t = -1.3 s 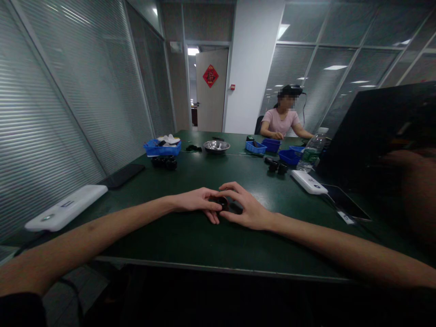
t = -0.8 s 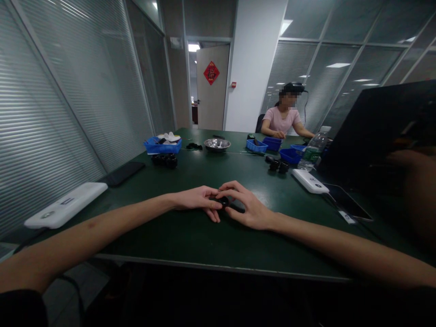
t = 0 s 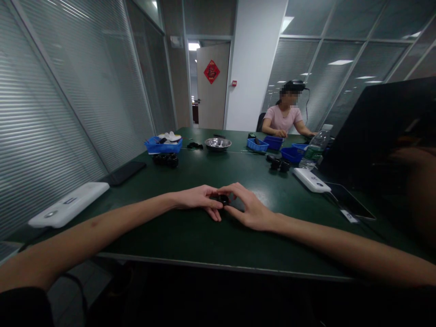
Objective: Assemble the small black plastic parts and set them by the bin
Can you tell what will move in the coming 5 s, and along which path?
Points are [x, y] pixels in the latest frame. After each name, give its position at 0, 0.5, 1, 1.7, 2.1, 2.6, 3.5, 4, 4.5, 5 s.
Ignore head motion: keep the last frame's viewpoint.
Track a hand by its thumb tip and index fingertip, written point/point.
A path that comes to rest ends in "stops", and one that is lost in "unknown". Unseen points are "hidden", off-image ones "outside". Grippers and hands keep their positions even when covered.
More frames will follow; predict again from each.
left hand: [224, 208]/[231, 202] [223, 211]/[229, 204] [226, 199]/[232, 195] stops
right hand: [225, 209]/[218, 194] [228, 209]/[219, 198] [230, 202]/[226, 191] [228, 204]/[226, 189] [229, 202]/[227, 189] [229, 200]/[228, 188] [231, 200]/[227, 192] [230, 201]/[227, 189] [230, 198]/[228, 189] [229, 200]/[227, 193]

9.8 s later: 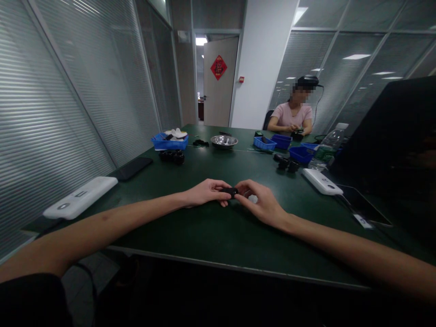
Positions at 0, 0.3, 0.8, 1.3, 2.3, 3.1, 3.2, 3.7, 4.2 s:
black plastic cylindrical housing: [226, 191] [226, 190] [226, 190] [226, 190] [225, 190] [225, 190] [225, 190] [227, 190] [224, 181]
left hand: [232, 197]/[235, 192] [232, 197]/[235, 192] [232, 197]/[235, 191] [232, 198]/[234, 191] [231, 198]/[234, 191] [232, 198]/[234, 190] [232, 198]/[234, 190] [232, 196]/[235, 190] [226, 187]/[226, 178]

